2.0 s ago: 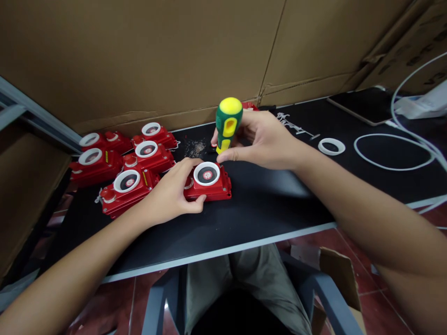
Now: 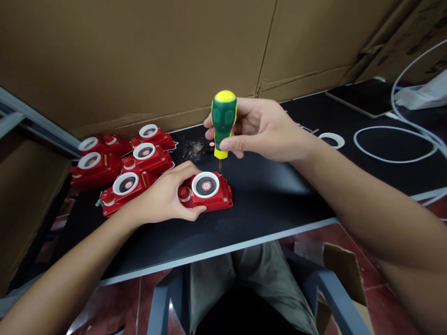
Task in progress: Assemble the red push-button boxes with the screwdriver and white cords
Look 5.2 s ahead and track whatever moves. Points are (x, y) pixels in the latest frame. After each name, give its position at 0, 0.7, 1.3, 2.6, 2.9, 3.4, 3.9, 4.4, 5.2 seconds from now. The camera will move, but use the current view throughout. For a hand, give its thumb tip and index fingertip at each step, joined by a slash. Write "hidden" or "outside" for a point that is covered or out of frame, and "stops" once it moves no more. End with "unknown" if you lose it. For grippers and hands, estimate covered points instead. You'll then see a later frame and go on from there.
green and yellow screwdriver: (223, 128) (227, 130) (223, 131) (235, 130) (235, 133) (220, 138) (227, 138) (222, 140) (219, 135)
left hand: (205, 208)/(202, 188) (205, 209)/(206, 188) (205, 208)/(207, 185) (204, 209)/(208, 184) (204, 208)/(206, 186) (204, 209)/(207, 184) (206, 209)/(208, 184) (206, 209)/(208, 184) (203, 210)/(204, 178)
right hand: (214, 151)/(209, 129) (226, 153)/(208, 133) (211, 173)/(205, 145) (211, 165)/(207, 139) (217, 156)/(206, 134) (222, 154)/(203, 132) (222, 154)/(205, 126) (223, 156)/(202, 128) (221, 154)/(197, 139)

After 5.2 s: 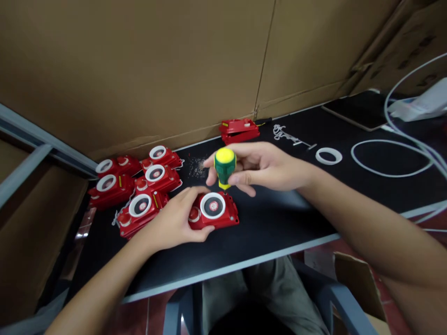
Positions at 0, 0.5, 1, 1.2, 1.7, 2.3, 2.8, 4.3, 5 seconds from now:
green and yellow screwdriver: (225, 170) (228, 161) (219, 174) (224, 176) (219, 177) (218, 179) (216, 170) (214, 161) (220, 160)
left hand: (211, 228)/(211, 196) (209, 229)/(207, 204) (210, 229)/(208, 205) (210, 229)/(208, 205) (207, 227)/(210, 201) (208, 224)/(211, 198) (205, 222)/(210, 198) (200, 218)/(210, 193) (214, 221)/(214, 190)
right hand: (227, 188)/(206, 173) (210, 195)/(215, 161) (226, 181)/(201, 156) (226, 188)/(207, 165) (220, 202)/(213, 180) (217, 205)/(217, 182) (197, 192)/(206, 173) (206, 189)/(215, 162) (218, 180)/(215, 167)

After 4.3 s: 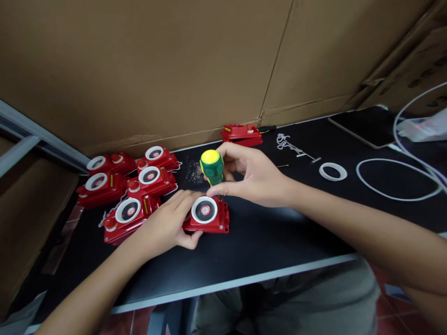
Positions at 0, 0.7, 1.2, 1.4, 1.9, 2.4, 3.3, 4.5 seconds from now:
green and yellow screwdriver: (214, 172) (215, 175) (221, 182) (224, 181) (228, 179) (237, 177) (238, 170) (248, 177)
red push-button box with white ring: (206, 215) (209, 214) (209, 214) (210, 214) (210, 214) (210, 215) (218, 214) (214, 212)
left hand: (194, 227)/(207, 202) (208, 232)/(211, 199) (207, 230)/(210, 197) (208, 229)/(210, 197) (208, 230)/(210, 196) (209, 230)/(202, 186) (210, 236)/(210, 192) (196, 227)/(214, 201)
right hand: (202, 205)/(215, 172) (216, 194)/(214, 178) (212, 200)/(215, 174) (211, 200)/(218, 171) (207, 195)/(220, 167) (209, 188)/(224, 161) (209, 176)/(238, 161) (240, 176)/(242, 161)

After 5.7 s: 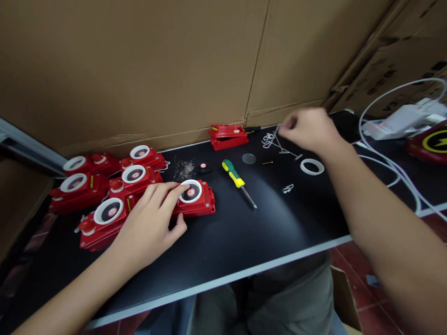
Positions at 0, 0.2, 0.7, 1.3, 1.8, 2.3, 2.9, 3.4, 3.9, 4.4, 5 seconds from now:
short white cord: (275, 134) (306, 79) (261, 138) (256, 173) (256, 173) (256, 173) (256, 173) (255, 176) (199, 224) (199, 220) (208, 194)
left hand: (178, 209)/(186, 189) (178, 209)/(185, 188) (177, 208)/(184, 187) (178, 208)/(185, 187) (179, 207)/(185, 186) (179, 206)/(184, 185) (179, 207)/(185, 184) (179, 207)/(186, 184) (207, 238)/(202, 207) (200, 223)/(207, 221) (210, 235)/(212, 232)
right hand: (282, 129)/(284, 130) (306, 87)/(309, 92) (268, 119)/(265, 121) (274, 170)/(273, 167) (286, 195)/(285, 187) (284, 190)/(281, 187) (267, 161)/(256, 158) (266, 161)/(261, 162) (208, 227)/(212, 217) (210, 223)/(216, 209) (228, 157)/(239, 154)

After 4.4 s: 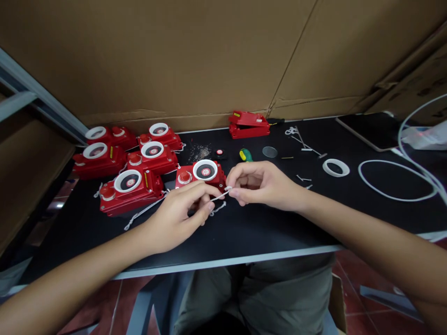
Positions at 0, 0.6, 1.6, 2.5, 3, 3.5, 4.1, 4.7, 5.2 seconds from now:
short white cord: (220, 197) (235, 171) (220, 191) (222, 189) (223, 190) (223, 187) (224, 186) (222, 190) (220, 192)
left hand: (213, 204)/(220, 203) (221, 217)/(223, 214) (225, 223)/(221, 212) (221, 208)/(220, 207) (223, 214)/(225, 209) (220, 212)/(225, 208) (219, 209)/(228, 201) (219, 208)/(226, 208) (215, 214)/(223, 217)
right hand: (226, 204)/(231, 192) (250, 141)/(262, 141) (231, 197)/(236, 184) (231, 215)/(233, 210) (226, 215)/(232, 213) (225, 205)/(221, 202) (226, 204)/(227, 208) (230, 206)/(231, 211) (228, 212)/(229, 217)

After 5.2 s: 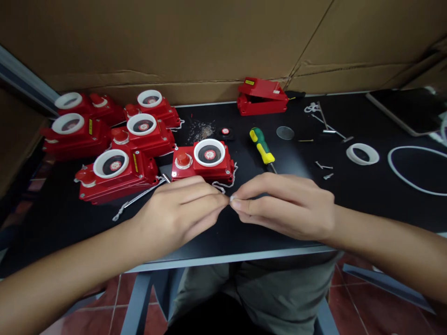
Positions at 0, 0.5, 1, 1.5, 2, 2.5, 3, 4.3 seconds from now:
green and yellow screwdriver: (264, 152) (264, 152) (264, 152) (264, 152) (269, 157) (294, 136) (290, 149) (265, 153)
short white cord: (230, 183) (232, 186) (232, 188) (230, 193) (226, 190) (221, 186) (222, 189) (217, 178)
small silver screw: (232, 199) (231, 207) (228, 211) (225, 215) (211, 192) (200, 177) (205, 180) (193, 159)
left hand: (219, 208)/(230, 211) (221, 205)/(232, 208) (223, 215)/(226, 224) (218, 212)/(220, 219) (214, 195)/(205, 199) (215, 191)/(198, 186) (217, 184)/(203, 188) (201, 161)/(189, 165)
right hand: (237, 207)/(238, 213) (247, 216)/(230, 219) (253, 226)/(230, 232) (238, 213)/(239, 209) (258, 151)/(263, 145) (327, 124)/(310, 122) (309, 146)/(308, 133) (257, 175)/(263, 149)

